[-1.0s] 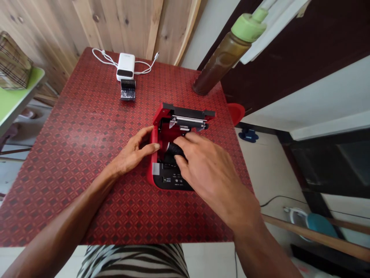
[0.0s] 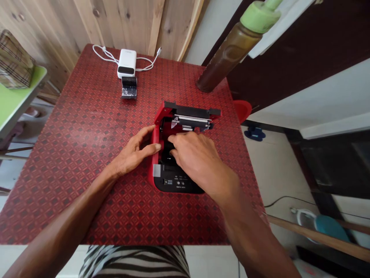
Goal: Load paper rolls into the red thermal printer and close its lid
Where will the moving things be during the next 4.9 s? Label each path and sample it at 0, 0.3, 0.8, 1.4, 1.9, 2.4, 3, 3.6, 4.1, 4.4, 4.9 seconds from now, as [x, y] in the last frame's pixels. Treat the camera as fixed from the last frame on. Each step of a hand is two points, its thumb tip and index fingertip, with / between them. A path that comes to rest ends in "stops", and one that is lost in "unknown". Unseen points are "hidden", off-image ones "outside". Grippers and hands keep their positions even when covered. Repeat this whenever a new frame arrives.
black paper roll with white end: [169, 151] [173, 152] [173, 152] [173, 152] [173, 152] [173, 152] [173, 152] [173, 152] [173, 152] [168, 150] [181, 150]
left hand: [164, 146]/[164, 128] [165, 146]/[165, 128] [156, 128]/[159, 113] [168, 146]/[173, 137] [163, 155]/[157, 130] [151, 161]/[152, 142] [156, 164]/[153, 144] [158, 163]/[154, 142] [154, 164]/[151, 143] [159, 165]/[153, 145] [157, 164]/[153, 143]
right hand: [177, 145]/[170, 148] [178, 155]/[167, 157] [180, 157]/[176, 170] [182, 173]/[173, 173] [183, 172]/[179, 163] [204, 178]/[210, 159] [208, 186]/[192, 165] [207, 192]/[196, 163] [209, 163]/[201, 155] [169, 147]/[163, 151] [179, 148]/[172, 151]

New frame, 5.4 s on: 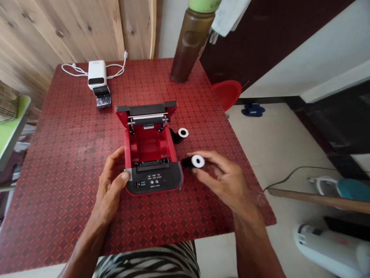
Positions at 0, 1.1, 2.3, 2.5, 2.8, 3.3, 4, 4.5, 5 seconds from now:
black paper roll with white end: [194, 162] [175, 190] stops
black paper roll with white end: [182, 135] [195, 133] [146, 147] [146, 147] [148, 151] stops
left hand: [126, 168]/[125, 149] [126, 169]/[126, 148] [130, 168]/[129, 148] [130, 169]/[129, 149] [130, 168]/[129, 149] [103, 142]/[106, 121] [133, 155]/[113, 126] [134, 158]/[127, 136] [128, 165]/[126, 143]
right hand: [194, 169]/[191, 158] [186, 137]/[192, 131] [152, 145]/[143, 148] [153, 146]/[141, 147] [153, 161]/[139, 160] [152, 164]/[143, 171] [162, 176]/[149, 174] [157, 174]/[153, 154] [181, 157]/[178, 146]

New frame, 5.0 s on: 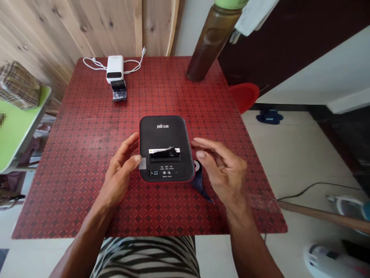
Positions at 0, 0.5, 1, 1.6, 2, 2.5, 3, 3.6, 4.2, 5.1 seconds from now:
black paper roll with white end: [197, 171] [197, 171] [197, 171] [197, 171] [197, 171] [197, 171] [197, 171] [197, 171] [228, 170] [162, 146]
black paper roll with white end: [160, 144] [160, 144] [160, 144] [160, 144] [157, 144] [161, 141] [201, 129] [194, 133] stops
right hand: [195, 151]/[193, 140] [197, 145]/[191, 137] [196, 147]/[187, 142] [167, 142]/[161, 145] [160, 137]/[155, 140] [171, 141]/[164, 147] [194, 133]/[200, 130] [201, 157]/[197, 149] [216, 174]/[210, 159] [169, 148]/[160, 150]

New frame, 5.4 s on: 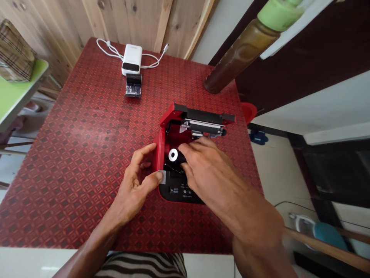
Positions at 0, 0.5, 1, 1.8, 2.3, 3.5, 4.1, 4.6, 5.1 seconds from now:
red and black thermal printer: [187, 157] [187, 157] [187, 157] [187, 157] [194, 163] [190, 165] [188, 164] [187, 164] [191, 158]
left hand: [163, 169]/[159, 146] [163, 170]/[159, 147] [163, 169]/[159, 146] [162, 167]/[156, 146] [183, 95]/[184, 117] [167, 160]/[161, 140] [162, 169]/[160, 143] stops
right hand: [186, 161]/[176, 158] [185, 149]/[175, 157] [188, 160]/[172, 165] [186, 160]/[181, 172] [201, 182]/[191, 188] [207, 183]/[221, 164] [204, 187]/[221, 167] [205, 188]/[225, 167] [204, 166]/[194, 159]

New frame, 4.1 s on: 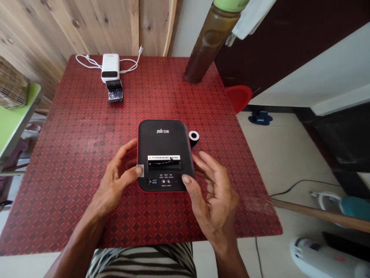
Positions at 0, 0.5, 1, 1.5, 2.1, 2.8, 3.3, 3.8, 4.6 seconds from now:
black paper roll with white end: [160, 150] [160, 150] [160, 150] [157, 146] [223, 184] [199, 189] stops
black paper roll with white end: [193, 138] [193, 138] [193, 138] [193, 138] [193, 138] [193, 138] [193, 137] [204, 156] [155, 146]
right hand: [183, 175]/[197, 152] [185, 175]/[200, 152] [179, 154]/[168, 149] [161, 143]/[152, 146] [215, 189]/[215, 174] [221, 170]/[219, 178] [185, 142]/[184, 135] [201, 159]/[199, 144] [164, 145]/[154, 151]

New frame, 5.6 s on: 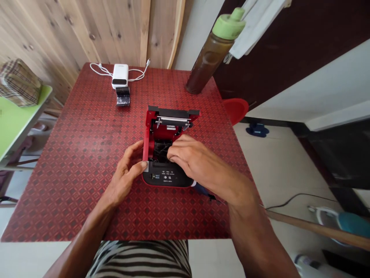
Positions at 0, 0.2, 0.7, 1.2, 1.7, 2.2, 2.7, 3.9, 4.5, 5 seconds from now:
black paper roll with white end: [162, 149] [162, 149] [162, 149] [162, 149] [162, 149] [162, 149] [162, 149] [162, 149] [159, 144] [222, 136]
left hand: [147, 160]/[146, 143] [147, 160]/[147, 143] [141, 127]/[140, 119] [154, 116]/[157, 117] [153, 152]/[146, 131] [153, 151]/[148, 132] [149, 158]/[145, 141] [147, 163]/[146, 144] [148, 164]/[145, 145] [145, 164]/[144, 145]
right hand: [171, 154]/[173, 170] [172, 152]/[170, 167] [176, 153]/[171, 164] [178, 169]/[169, 169] [177, 171]/[169, 169] [173, 170]/[174, 155] [189, 173]/[192, 156] [176, 150]/[167, 150] [164, 147]/[158, 147] [214, 137]/[226, 136]

